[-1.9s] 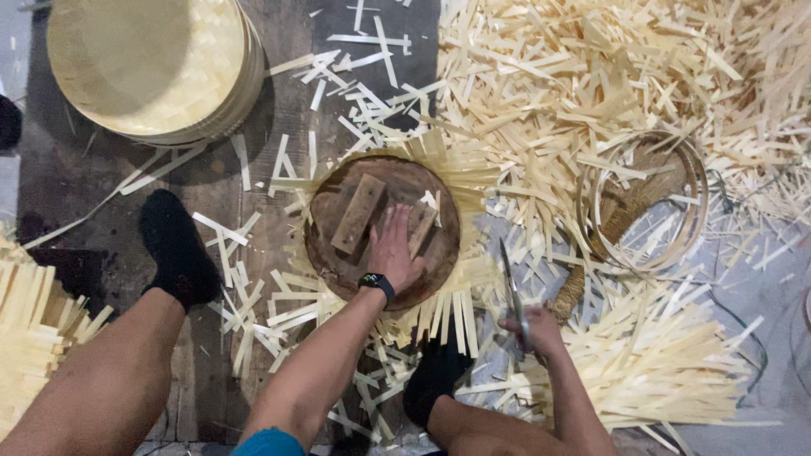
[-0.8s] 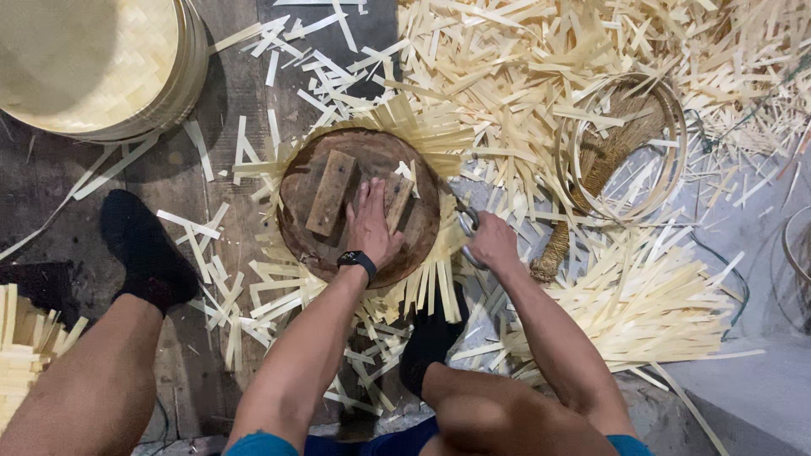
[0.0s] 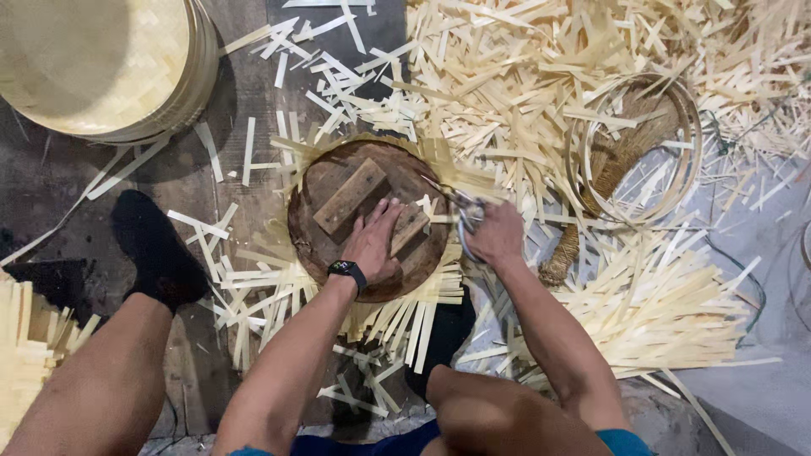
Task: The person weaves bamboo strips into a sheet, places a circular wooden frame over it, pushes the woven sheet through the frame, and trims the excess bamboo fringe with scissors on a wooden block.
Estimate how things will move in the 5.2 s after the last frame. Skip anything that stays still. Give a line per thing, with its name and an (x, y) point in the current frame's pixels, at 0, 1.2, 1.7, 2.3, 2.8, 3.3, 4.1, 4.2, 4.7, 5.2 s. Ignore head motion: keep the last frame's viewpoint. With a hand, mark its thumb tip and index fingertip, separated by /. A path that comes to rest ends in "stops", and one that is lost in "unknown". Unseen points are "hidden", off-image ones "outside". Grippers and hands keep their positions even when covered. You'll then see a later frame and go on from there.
metal scissors: (461, 208) (471, 215) (465, 211) (451, 203) (442, 203) (438, 199) (458, 216) (440, 206) (441, 203) (434, 198)
round wooden block with two handles: (369, 219) (363, 227) (360, 229) (359, 233) (357, 235) (357, 237) (355, 233) (356, 233) (356, 234) (351, 239)
round woven bamboo tray: (369, 222) (363, 230) (360, 230) (359, 234) (357, 236) (357, 238) (355, 234) (356, 234) (356, 235) (351, 240)
left hand: (394, 262)/(399, 205) (362, 256)/(394, 240) (402, 261)/(362, 206) (423, 216)/(339, 202) (426, 237)/(350, 201) (417, 262)/(359, 200) (382, 285)/(381, 218) (381, 281)/(383, 219) (366, 283)/(389, 231) (352, 200)/(316, 234)
right hand: (466, 219)/(485, 216) (476, 224)/(491, 214) (471, 220)/(488, 211) (449, 212)/(477, 197) (448, 203)/(471, 203) (448, 200)/(462, 185) (454, 210)/(474, 199) (443, 203)/(465, 191) (446, 204)/(466, 194) (436, 211)/(460, 188)

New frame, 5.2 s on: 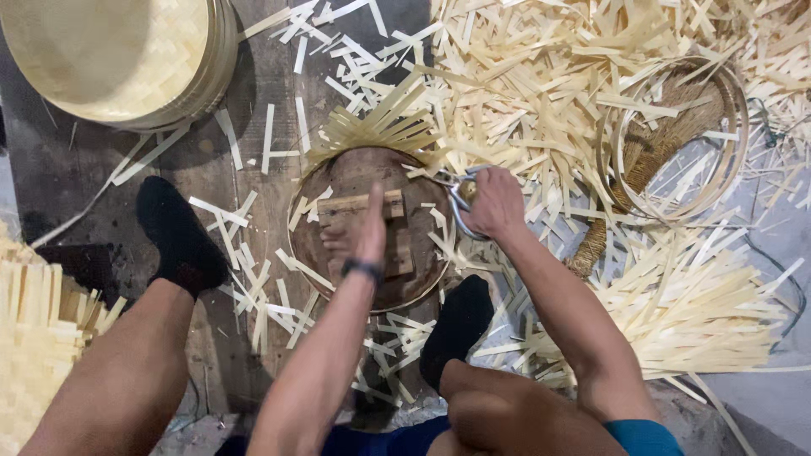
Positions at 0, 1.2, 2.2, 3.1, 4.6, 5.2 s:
metal scissors: (456, 190) (476, 207) (482, 202) (515, 190) stops
left hand: (373, 189)/(335, 221) (414, 211)/(334, 198) (419, 256)/(365, 187) (414, 269)/(377, 190) (418, 156)/(416, 150) (417, 168)/(405, 157)
right hand: (458, 203)/(484, 180) (480, 214)/(497, 209) (491, 209)/(503, 209) (510, 199)/(517, 204) (445, 226)/(448, 222) (449, 224)/(450, 226)

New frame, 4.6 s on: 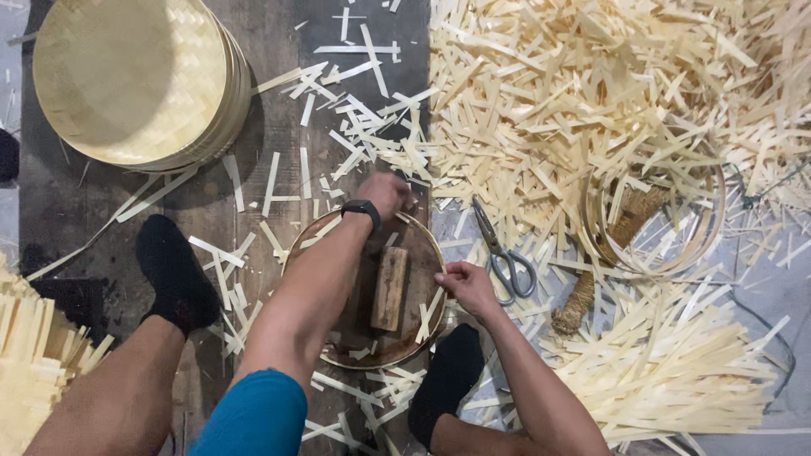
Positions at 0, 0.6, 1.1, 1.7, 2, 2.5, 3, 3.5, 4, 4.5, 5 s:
round wooden block with two handles: (370, 289) (368, 287) (368, 273) (368, 266) (367, 271) (376, 232) (377, 234) (393, 226) (447, 230) (435, 241) (381, 219)
round woven bamboo tray: (367, 289) (364, 288) (364, 276) (359, 271) (358, 276) (368, 238) (369, 241) (396, 242) (420, 228) (300, 179) (377, 215)
left hand: (414, 210)/(413, 205) (413, 221)/(402, 211) (308, 226)/(306, 222) (286, 281)/(279, 279) (290, 291)/(292, 292) (338, 300)/(335, 297) (337, 298)/(327, 302) (329, 237)/(325, 246) (367, 234)/(354, 190) (170, 168)/(198, 183) (281, 176)/(290, 186)
right hand: (439, 277)/(442, 273) (442, 275)/(443, 277) (439, 291)/(441, 291) (434, 292)/(434, 293) (432, 292)/(431, 293) (438, 276)/(439, 274) (436, 276)/(439, 274) (367, 217)/(393, 199) (536, 204)/(471, 197) (492, 236)/(442, 224) (470, 284)/(457, 283)

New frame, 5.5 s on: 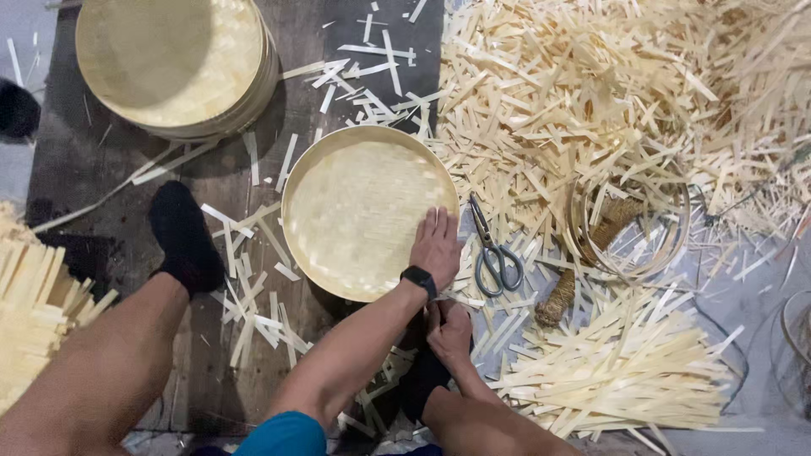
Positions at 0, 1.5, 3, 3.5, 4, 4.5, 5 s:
round woven bamboo tray: (369, 213) (69, 1) (180, 60) stops
square woven bamboo sheet: hidden outside hidden hidden hidden (348, 192) (379, 232)
left hand: (466, 247)/(448, 216) (205, 104)/(215, 88) unknown
right hand: (434, 307)/(433, 308) (432, 303)/(432, 306) (442, 335)/(446, 325) (443, 339)/(443, 334) (449, 315)/(452, 312) (488, 265)/(468, 268) (482, 282)/(485, 285)

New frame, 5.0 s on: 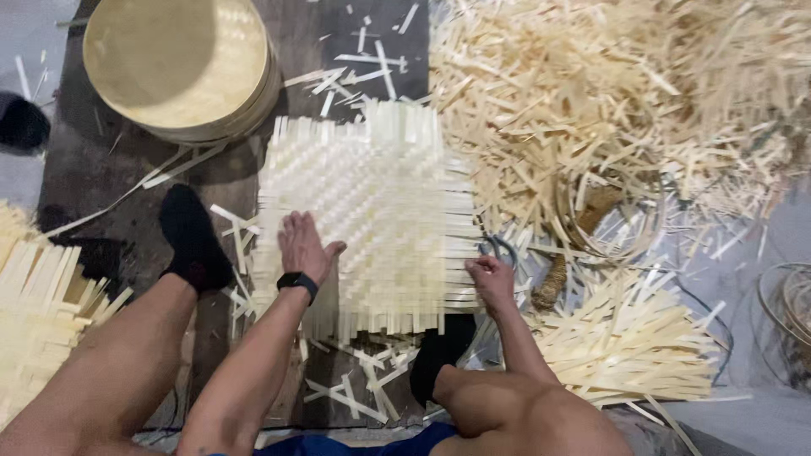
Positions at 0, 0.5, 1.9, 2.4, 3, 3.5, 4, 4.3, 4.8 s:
square woven bamboo sheet: (367, 222) (367, 213) (367, 200) (362, 208) (378, 204) stops
thin bamboo hoop: hidden hidden hidden hidden hidden (623, 199) (654, 176) (448, 164) (437, 231)
left hand: (343, 241)/(303, 210) (354, 239)/(299, 207) (352, 237)/(287, 207) (362, 302)/(372, 234) (369, 293)/(382, 234) (372, 295)/(385, 230) (380, 166)/(375, 157) (323, 134)/(346, 147) (301, 164)/(331, 174)
right hand: (467, 264)/(470, 267) (446, 244)/(468, 222) (417, 243)/(444, 218) (413, 248)/(441, 223) (487, 226)/(500, 220) (598, 236)/(592, 225) (646, 238)/(628, 231) (562, 257)/(549, 236) (554, 155)/(538, 140)

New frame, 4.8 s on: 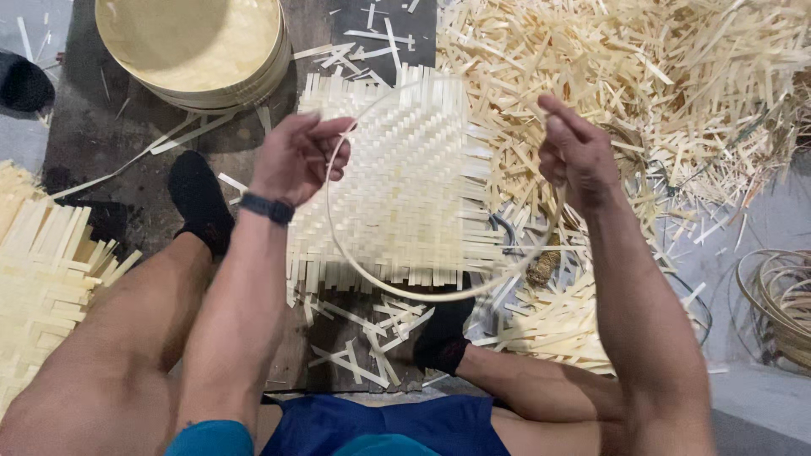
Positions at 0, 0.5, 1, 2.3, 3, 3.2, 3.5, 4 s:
square woven bamboo sheet: (387, 180) (387, 180) (387, 180) (387, 180) (387, 180) (387, 180) (387, 180) (389, 162)
thin bamboo hoop: (444, 187) (416, 152) (384, 117) (372, 172) (379, 180) stops
left hand: (318, 114)/(345, 126) (293, 102)/(302, 120) (266, 125)/(274, 142) (299, 181)/(291, 176) (305, 185)/(298, 181) (305, 185)/(298, 181) (309, 175)/(300, 167) (387, 104)/(386, 105)
right hand: (556, 117)/(541, 106) (533, 147)/(526, 124) (507, 156)/(504, 130) (444, 184)/(449, 183) (450, 188)/(453, 187) (451, 190)/(454, 190) (441, 194)/(449, 187) (349, 255)/(347, 218)

